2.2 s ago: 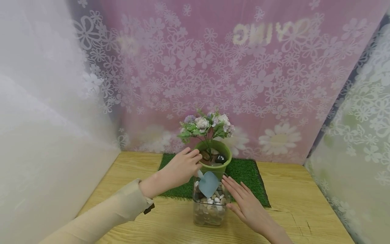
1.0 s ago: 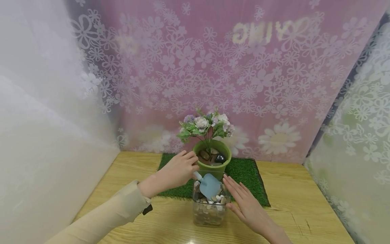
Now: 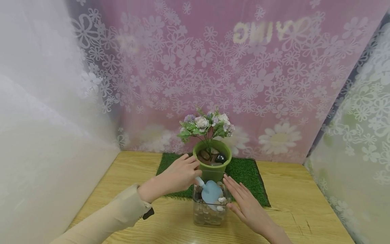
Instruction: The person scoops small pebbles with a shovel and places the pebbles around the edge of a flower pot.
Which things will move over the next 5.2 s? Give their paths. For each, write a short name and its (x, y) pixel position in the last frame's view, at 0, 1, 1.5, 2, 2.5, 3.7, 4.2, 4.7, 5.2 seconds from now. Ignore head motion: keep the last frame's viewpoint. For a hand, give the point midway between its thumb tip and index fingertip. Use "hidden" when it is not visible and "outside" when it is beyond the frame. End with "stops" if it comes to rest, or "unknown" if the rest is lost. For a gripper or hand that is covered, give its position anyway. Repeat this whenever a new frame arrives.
light blue shovel: (209, 190) (208, 191) (207, 190) (201, 188) (199, 189) (194, 174) (194, 161) (195, 153) (194, 152)
scoop of white and tan pebbles: hidden (222, 197) (222, 197) (217, 193) (215, 193) (211, 175) (209, 161) (209, 156) (204, 158)
left hand: (202, 180) (201, 183) (199, 183) (191, 182) (189, 185) (185, 171) (185, 160) (189, 151) (189, 148)

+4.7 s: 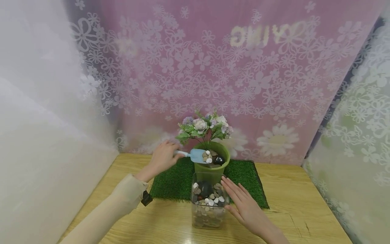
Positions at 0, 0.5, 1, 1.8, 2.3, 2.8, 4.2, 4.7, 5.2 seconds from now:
light blue shovel: (194, 155) (192, 154) (194, 150) (196, 145) (195, 153) (198, 166) (208, 187) (210, 183) (212, 185)
left hand: (187, 153) (187, 150) (190, 143) (186, 143) (184, 149) (187, 159) (203, 174) (208, 171) (210, 172)

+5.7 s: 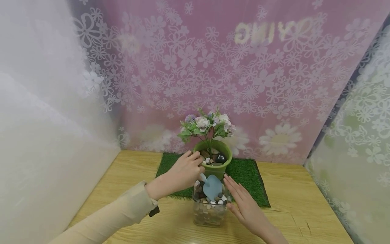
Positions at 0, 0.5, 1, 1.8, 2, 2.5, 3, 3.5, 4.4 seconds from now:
light blue shovel: (211, 186) (209, 188) (210, 186) (209, 191) (209, 191) (209, 191) (209, 191) (208, 191) (196, 178)
scoop of gray and white pebbles: hidden hidden hidden (225, 197) (224, 198) (225, 198) (225, 198) (226, 197) (212, 181)
left hand: (206, 175) (204, 178) (204, 177) (202, 184) (202, 184) (200, 183) (199, 184) (197, 184) (183, 173)

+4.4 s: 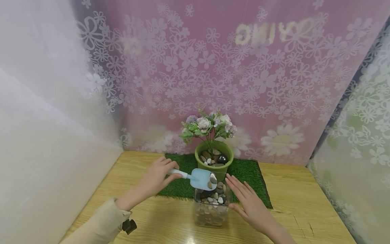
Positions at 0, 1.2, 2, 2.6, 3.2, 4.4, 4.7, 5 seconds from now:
light blue shovel: (197, 178) (199, 153) (205, 152) (207, 150) (205, 149) (206, 186) (209, 188) (210, 188)
scoop of gray and white pebbles: (213, 181) (213, 154) (215, 156) (215, 158) hidden hidden hidden hidden
left hand: (185, 174) (190, 151) (201, 146) (203, 143) (193, 147) (199, 174) (204, 176) (207, 177)

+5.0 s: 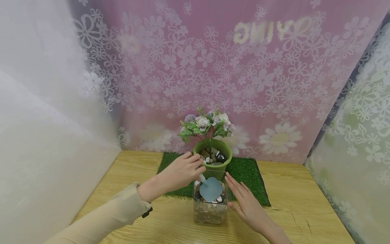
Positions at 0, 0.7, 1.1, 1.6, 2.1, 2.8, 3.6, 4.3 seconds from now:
small scoop of white pebbles: hidden hidden hidden hidden (219, 201) (222, 202) (224, 196) (218, 189)
left hand: (206, 175) (207, 175) (206, 177) (205, 177) (205, 176) (202, 180) (199, 182) (192, 180)

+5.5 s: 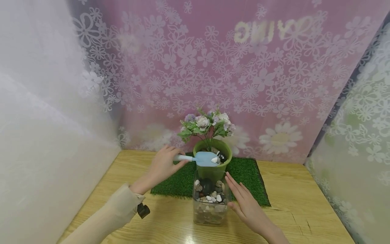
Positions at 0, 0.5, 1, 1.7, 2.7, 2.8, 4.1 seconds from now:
light blue shovel: (202, 159) (208, 153) (213, 146) (214, 140) (202, 164) (202, 167) (206, 190)
small scoop of white pebbles: (216, 160) (221, 153) (222, 150) hidden hidden hidden hidden
left hand: (191, 159) (200, 152) (208, 142) (208, 136) (191, 154) (192, 157) (207, 173)

